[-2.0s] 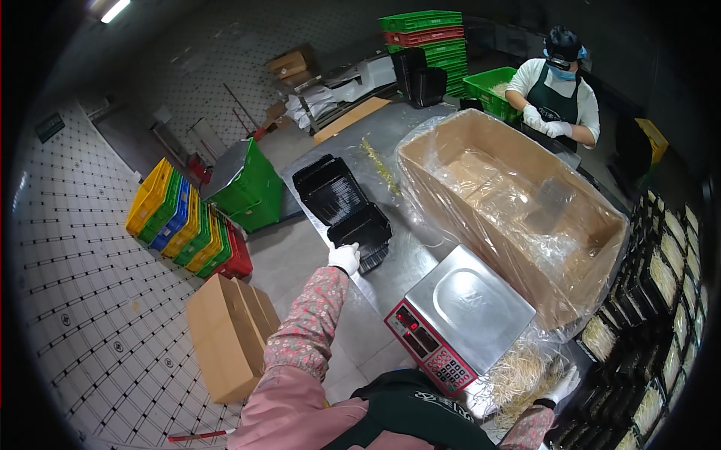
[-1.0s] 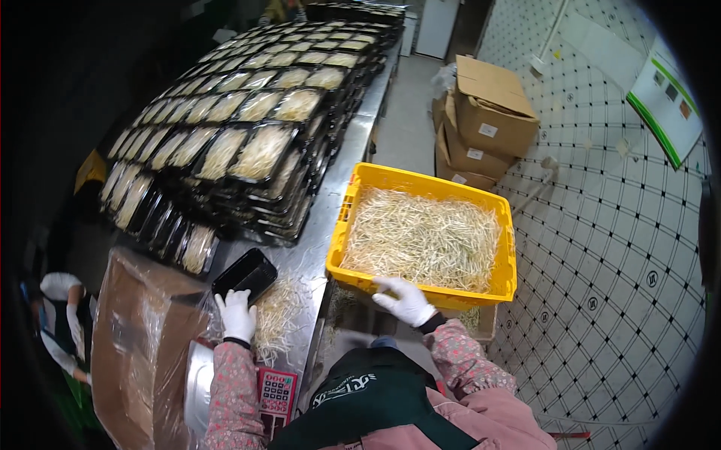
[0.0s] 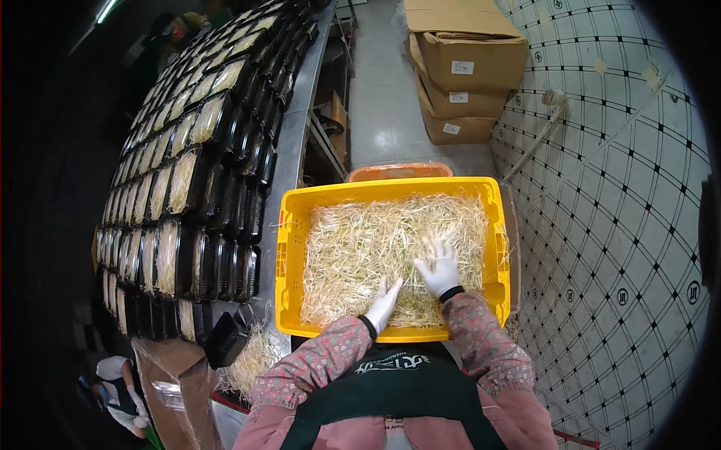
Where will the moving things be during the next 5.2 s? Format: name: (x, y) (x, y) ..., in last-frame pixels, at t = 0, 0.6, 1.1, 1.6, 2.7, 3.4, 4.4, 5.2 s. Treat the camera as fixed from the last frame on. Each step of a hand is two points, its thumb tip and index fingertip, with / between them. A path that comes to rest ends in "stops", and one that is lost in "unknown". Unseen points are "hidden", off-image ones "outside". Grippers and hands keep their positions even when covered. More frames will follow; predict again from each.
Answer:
left hand: (398, 280)/(386, 275) (352, 279)/(353, 274) (407, 273)/(410, 272) (341, 274)/(342, 265) (319, 287)/(319, 277) (351, 276)/(361, 272) (328, 268)/(337, 260) (348, 270)/(342, 228)
right hand: (416, 264)/(436, 239) (417, 257)/(426, 235) (410, 282)/(423, 258) (369, 287)/(374, 259) (436, 250)/(444, 209) (385, 273)/(392, 252) (344, 266)/(360, 245) (379, 269)/(372, 227)

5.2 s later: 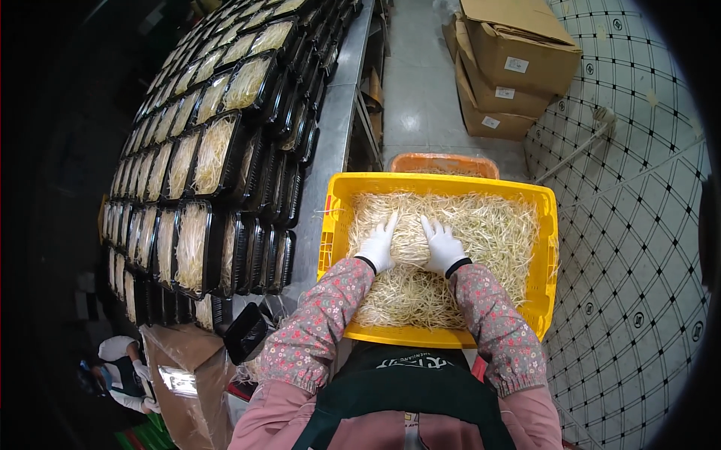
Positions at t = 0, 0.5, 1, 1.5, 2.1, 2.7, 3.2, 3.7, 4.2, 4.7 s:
black plastic tray: (248, 332) (248, 332) (248, 332) (248, 332) (248, 332) (259, 324) (256, 333) (221, 391) (247, 423) (247, 430)
bunch of bean sprouts: hidden hidden hidden hidden (381, 288) (405, 271) (416, 257) (276, 326) (243, 430) (247, 427)
left hand: (394, 262)/(392, 217) (369, 304)/(383, 282) (408, 276)/(413, 230) (391, 284)/(405, 256) (263, 331)/(257, 320) (240, 347)/(234, 350) (233, 353)/(233, 353) (225, 391)/(203, 394) (250, 423)/(241, 423) (253, 419)/(235, 416)
right hand: (426, 265)/(425, 219) (455, 238)/(456, 216) (440, 275)/(441, 243) (440, 252)/(440, 228) (395, 314)/(401, 255) (421, 285)/(422, 236) (439, 264)/(437, 220) (311, 311)/(289, 288) (250, 415)/(233, 416) (264, 408)/(239, 400)

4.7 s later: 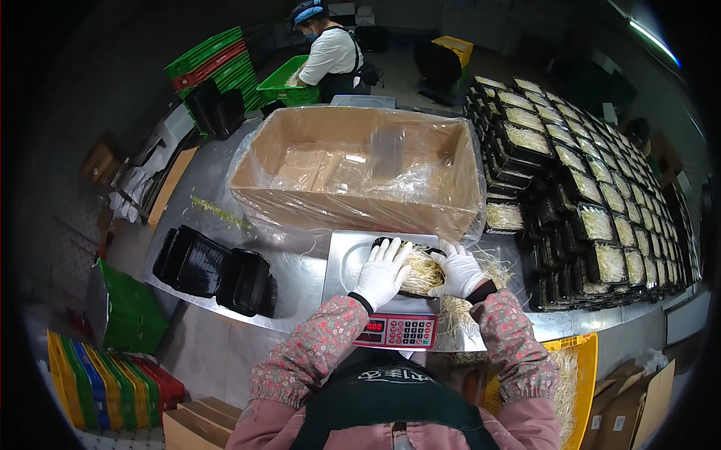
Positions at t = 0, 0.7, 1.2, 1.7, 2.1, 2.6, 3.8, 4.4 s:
left hand: (408, 270)/(406, 244) (376, 249)/(364, 223) (418, 269)/(417, 249) (413, 266)/(414, 250) (420, 267)/(417, 249) (395, 276)/(393, 256) (382, 248)/(377, 241) (374, 284)/(373, 279)
right hand: (431, 289)/(435, 256) (499, 264)/(500, 263) (434, 269)/(430, 245) (413, 266)/(423, 247) (423, 222)/(428, 205) (420, 201)/(425, 197) (442, 249)/(447, 245) (441, 285)/(449, 284)

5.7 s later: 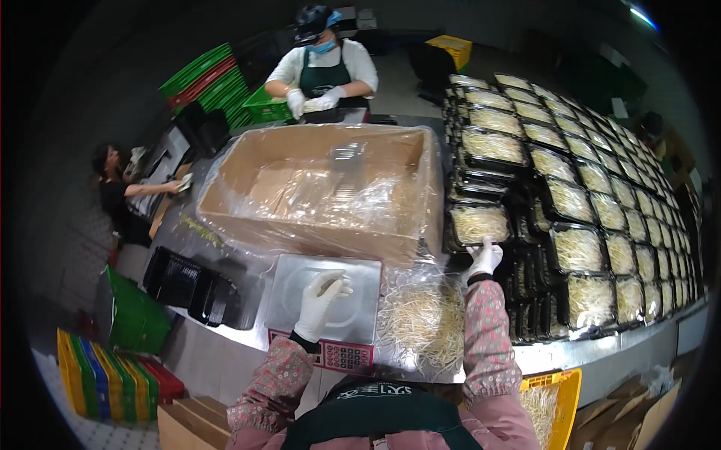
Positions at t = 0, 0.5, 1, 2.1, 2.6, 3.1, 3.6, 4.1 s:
black plastic tray: hidden (211, 290) (186, 274) (463, 299) stops
left hand: (340, 285)/(343, 274) (226, 298)/(209, 291) (196, 286)/(198, 290) (479, 374)/(498, 364) (480, 431)/(497, 434) outside (476, 427)/(509, 433) (474, 424)/(499, 427)
right hand: (486, 236)/(487, 243) (483, 264)/(481, 264) (300, 328)/(302, 297) outside (474, 438)/(487, 433) outside outside outside

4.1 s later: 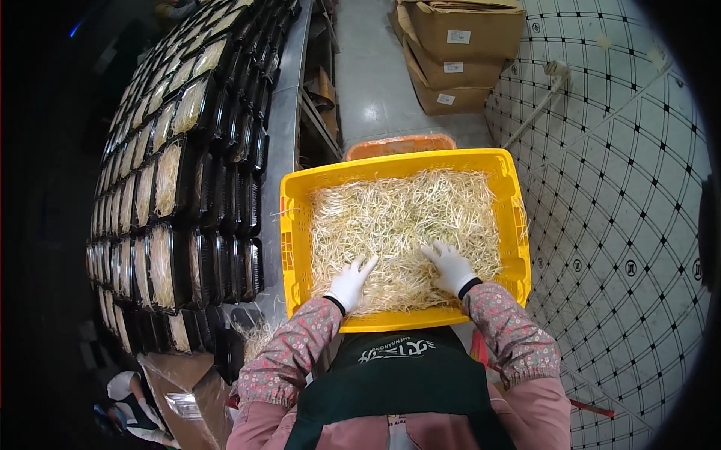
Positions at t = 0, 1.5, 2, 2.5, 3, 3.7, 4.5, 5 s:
left hand: (369, 294)/(373, 260) (340, 265)/(332, 238) (344, 249)/(323, 234) (340, 234)/(333, 230) (373, 279)/(357, 260) (359, 242)/(354, 200) (355, 298)/(367, 259) (373, 255)/(372, 217)
right hand: (437, 279)/(426, 248) (435, 227)/(442, 202) (421, 227)/(435, 198) (419, 220)/(424, 211) (381, 209)/(392, 193) (397, 240)/(390, 193) (395, 277)/(399, 219) (415, 242)/(412, 223)

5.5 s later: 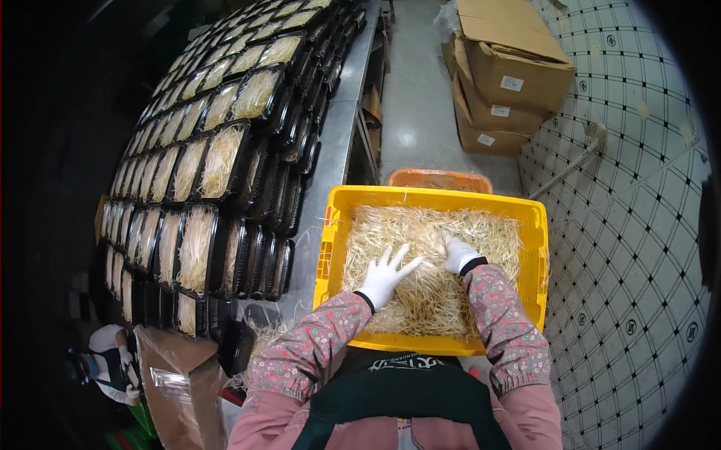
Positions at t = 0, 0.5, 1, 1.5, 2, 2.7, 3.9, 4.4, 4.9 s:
black plastic tray: (234, 346) (234, 346) (234, 346) (237, 336) (235, 351) (237, 432) (237, 439) stops
bunch of bean sprouts: (428, 243) (398, 275) (418, 252) (420, 267) (315, 308) (236, 435) (237, 434) (238, 425) (235, 431)
left hand: (391, 282)/(420, 260) (394, 296)/(387, 281) (267, 333)/(248, 324) (226, 365)/(230, 366) (226, 371)/(220, 374) (237, 431)/(218, 433) outside (247, 424)/(229, 420) (246, 430)/(224, 428)
right hand: (448, 261)/(449, 235) (400, 298)/(419, 246) (424, 270)/(435, 219) (423, 270)/(424, 227) (346, 307)/(321, 261) (249, 422)/(228, 419) (239, 356)/(235, 348) (256, 413)/(228, 403) (228, 384)/(227, 382)

